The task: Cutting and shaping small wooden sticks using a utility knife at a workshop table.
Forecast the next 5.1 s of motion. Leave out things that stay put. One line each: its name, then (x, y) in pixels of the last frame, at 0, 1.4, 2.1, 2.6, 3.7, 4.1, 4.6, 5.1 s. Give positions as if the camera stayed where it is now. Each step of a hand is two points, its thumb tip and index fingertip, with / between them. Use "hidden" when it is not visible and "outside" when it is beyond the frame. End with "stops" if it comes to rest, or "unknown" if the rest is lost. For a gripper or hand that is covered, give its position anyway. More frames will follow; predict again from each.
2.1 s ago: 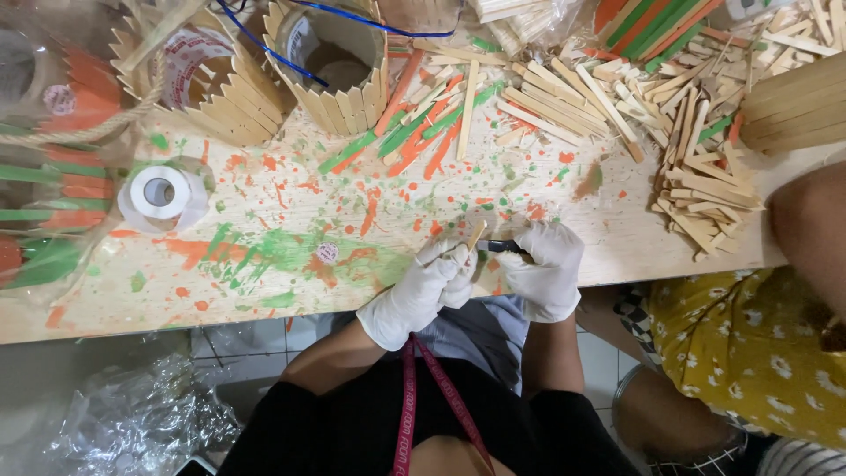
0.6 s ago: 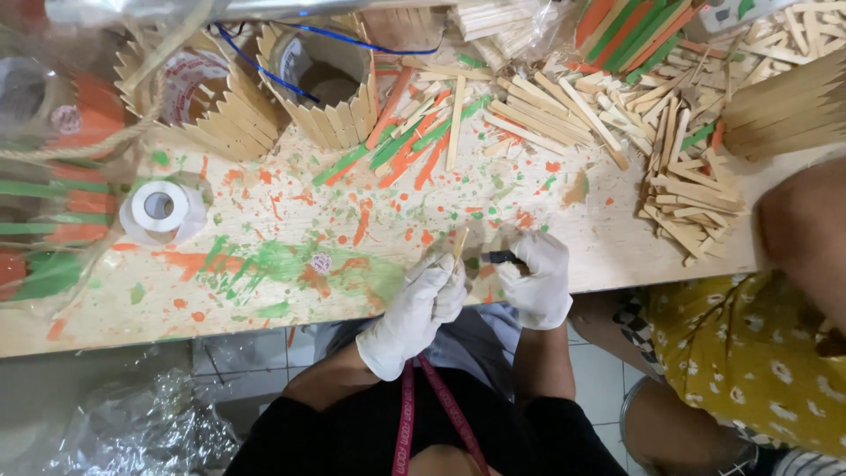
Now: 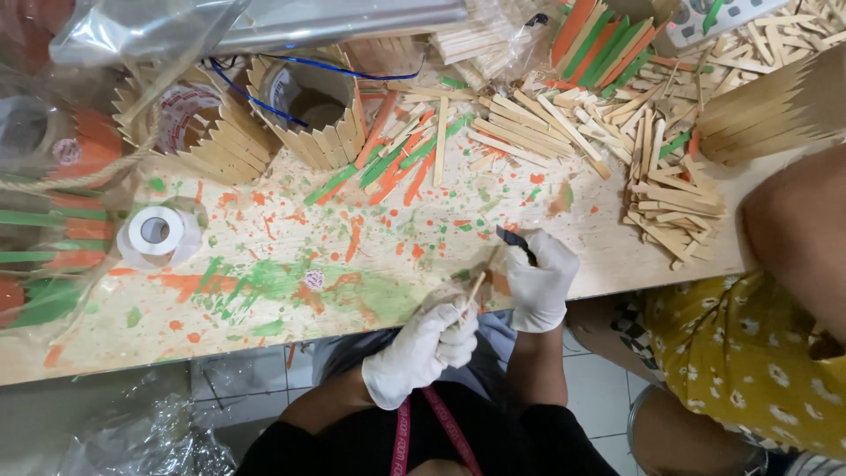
black and yellow utility knife: (521, 245) (511, 266) (519, 246) (501, 270) (508, 263) (505, 271) (520, 243) (504, 284)
small plain wooden stick: (472, 295) (464, 276) (493, 305) (457, 267) (467, 274) (456, 273) (491, 308) (459, 280)
left hand: (460, 302)/(452, 321) (460, 291)/(460, 303) (482, 322)/(468, 337) (452, 275)/(452, 304) (464, 294)/(457, 312) (454, 281)/(462, 291) (481, 309)/(481, 323) (458, 291)/(454, 290)
right hand: (520, 249)/(520, 259) (489, 261)/(494, 270) (505, 247)/(511, 259) (489, 269)/(492, 274) (501, 253)/(507, 266) (485, 254)/(487, 265) (505, 246)/(509, 255) (492, 280)/(496, 282)

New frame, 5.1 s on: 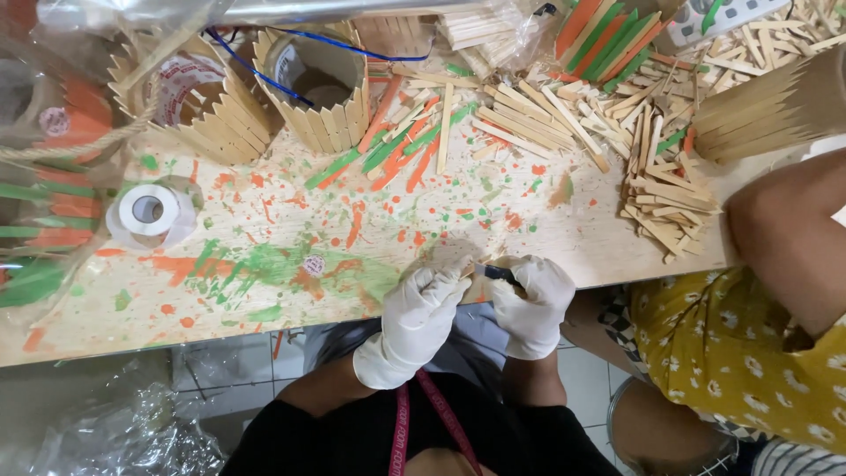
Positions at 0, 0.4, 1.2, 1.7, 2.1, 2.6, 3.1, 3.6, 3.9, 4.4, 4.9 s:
black and yellow utility knife: (508, 276) (507, 274) (470, 248) (462, 242) (462, 242) (462, 242) (462, 242) (462, 242) (462, 242) (469, 241) (481, 244)
small plain wooden stick: (464, 271) (457, 269) (424, 253) (401, 227) (389, 236) (397, 233) (404, 232) (407, 233) (405, 235) (423, 237) (425, 239)
left hand: (463, 282)/(460, 281) (452, 284)/(442, 285) (429, 266)/(424, 254) (404, 240)/(392, 235) (398, 241)/(389, 236) (394, 242)/(404, 236) (406, 245)/(396, 234) (407, 245)/(398, 233) (408, 247)/(398, 235) (411, 254)/(409, 251) (418, 259)/(413, 244)
right hand: (496, 272)/(500, 274) (500, 274)/(505, 281) (457, 255)/(470, 256) (546, 250)/(519, 214) (685, 240)/(672, 191) (695, 232)/(685, 180) (685, 233)/(650, 149) (699, 279)/(661, 170) (658, 243)/(618, 177) (476, 244)/(462, 209) (481, 247)/(491, 250)

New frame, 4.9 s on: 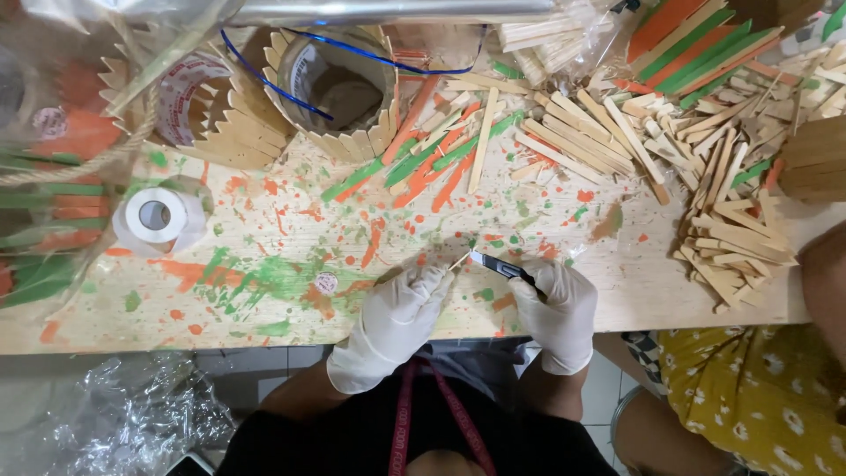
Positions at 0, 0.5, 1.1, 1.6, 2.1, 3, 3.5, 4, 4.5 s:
black and yellow utility knife: (514, 272) (513, 269) (520, 278) (503, 295) (501, 292) (505, 284) (592, 269) (516, 282) (523, 272)
left hand: (444, 287)/(439, 271) (443, 287)/(439, 269) (445, 286)/(446, 279) (444, 288)/(442, 278) (451, 295)/(439, 283) (448, 294)/(442, 275) (446, 295)/(440, 277) (446, 293)/(447, 278) (458, 295)/(460, 268)
right hand: (514, 278)/(525, 282) (512, 274)/(526, 281) (516, 279)/(525, 281) (502, 293)/(505, 279) (502, 293)/(510, 277) (499, 281)/(509, 270) (581, 267)/(573, 271) (509, 279)/(516, 282) (532, 276)/(542, 294)

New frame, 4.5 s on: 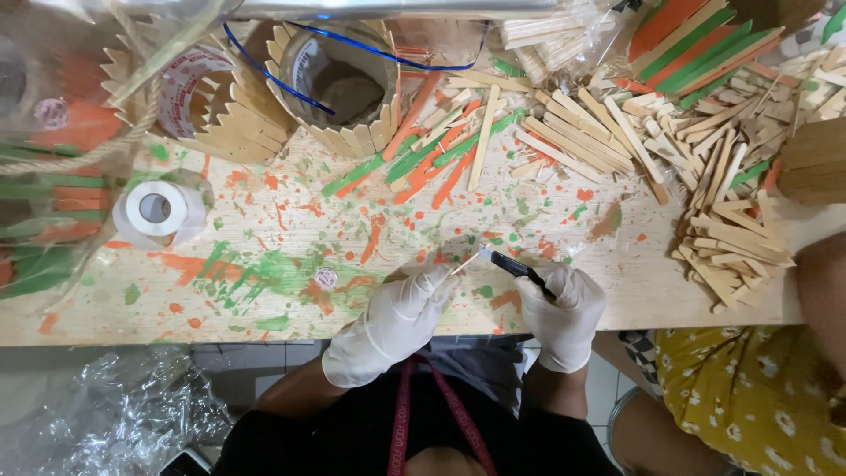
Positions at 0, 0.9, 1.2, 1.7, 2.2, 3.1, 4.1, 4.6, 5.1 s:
black and yellow utility knife: (524, 271) (516, 277) (508, 275) (513, 258) (519, 271) (512, 253) (509, 256) (516, 267) (526, 246)
small plain wooden stick: (460, 267) (455, 263) (456, 269) (457, 255) (463, 264) (459, 249) (454, 255) stops
left hand: (460, 293)/(462, 266) (436, 284)/(444, 276) (447, 288)/(451, 280) (444, 285)/(443, 270) (448, 279)/(446, 266) (444, 269)/(446, 253) (441, 277)/(444, 276) (433, 280)/(436, 291) (434, 282)/(436, 296)
right hand: (533, 275)/(542, 293) (522, 282)/(524, 285) (504, 276)/(511, 274) (521, 271)/(527, 272) (523, 280)/(528, 278) (519, 264)/(526, 265) (505, 267)/(516, 268) (515, 274)/(520, 278) (526, 266)/(527, 271)

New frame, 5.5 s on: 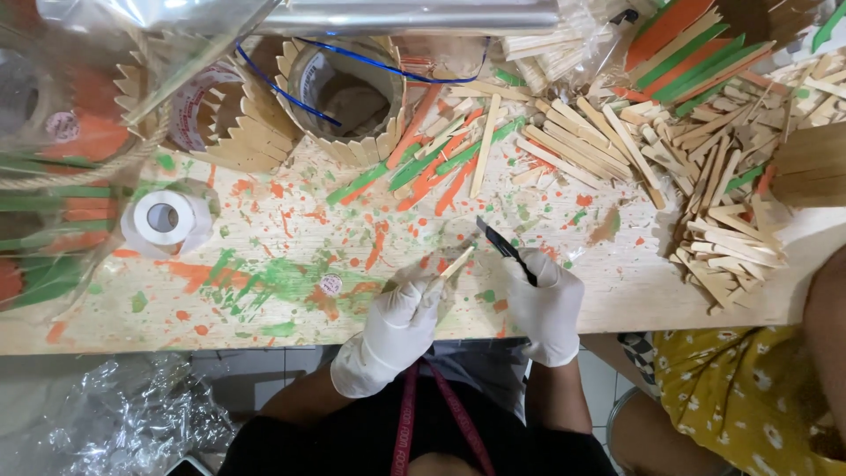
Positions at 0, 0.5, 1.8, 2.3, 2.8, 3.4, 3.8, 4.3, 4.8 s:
black and yellow utility knife: (509, 251) (505, 262) (494, 276) (495, 272) (499, 283) (511, 268) (510, 294) (527, 256) (515, 281)
small plain wooden stick: (453, 266) (452, 264) (442, 265) (443, 264) (441, 270) (456, 290) (462, 289) (460, 285) (466, 287)
left hand: (427, 290)/(428, 306) (431, 283)/(435, 298) (426, 280)/(430, 297) (423, 283)/(428, 300) (418, 285)/(424, 300) (438, 305)/(426, 320) (449, 294)/(431, 318) (446, 310)/(429, 326) (452, 309)/(454, 328)
right hand: (506, 273)/(508, 275) (495, 277)/(503, 280) (488, 289)/(497, 285) (499, 278)/(503, 282) (489, 286)/(491, 282) (499, 282)/(515, 289) (491, 293)/(506, 296) (524, 273)/(526, 281) (508, 278)/(524, 295)

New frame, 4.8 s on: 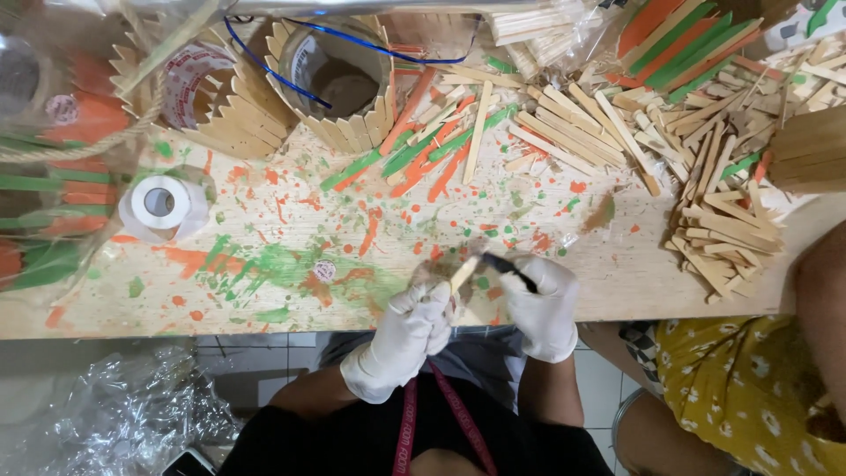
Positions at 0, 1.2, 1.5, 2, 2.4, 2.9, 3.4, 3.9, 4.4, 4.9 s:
black and yellow utility knife: (510, 270) (500, 273) (519, 247) (513, 274) (504, 275) (508, 243) (517, 269) (510, 279) (507, 281) (523, 250)
small plain wooden stick: (461, 275) (455, 272) (489, 310) (460, 269) (464, 269) (478, 277) (457, 262) (468, 273) stops
left hand: (448, 298)/(449, 316) (443, 304)/(445, 310) (455, 332)/(459, 325) (444, 293)/(454, 302) (448, 289)/(454, 312) (469, 324)/(459, 329) (438, 279)/(462, 293) (456, 290)/(463, 303) (459, 299)/(458, 311) (463, 295)/(467, 296)
right hand: (504, 267)/(519, 283) (500, 269)/(504, 277) (502, 271)/(497, 278) (506, 276)/(519, 300) (495, 272)/(513, 299) (505, 256)/(509, 265) (510, 267)/(508, 273) (500, 281)/(504, 285) (490, 279)/(501, 284) (524, 263)/(521, 270)

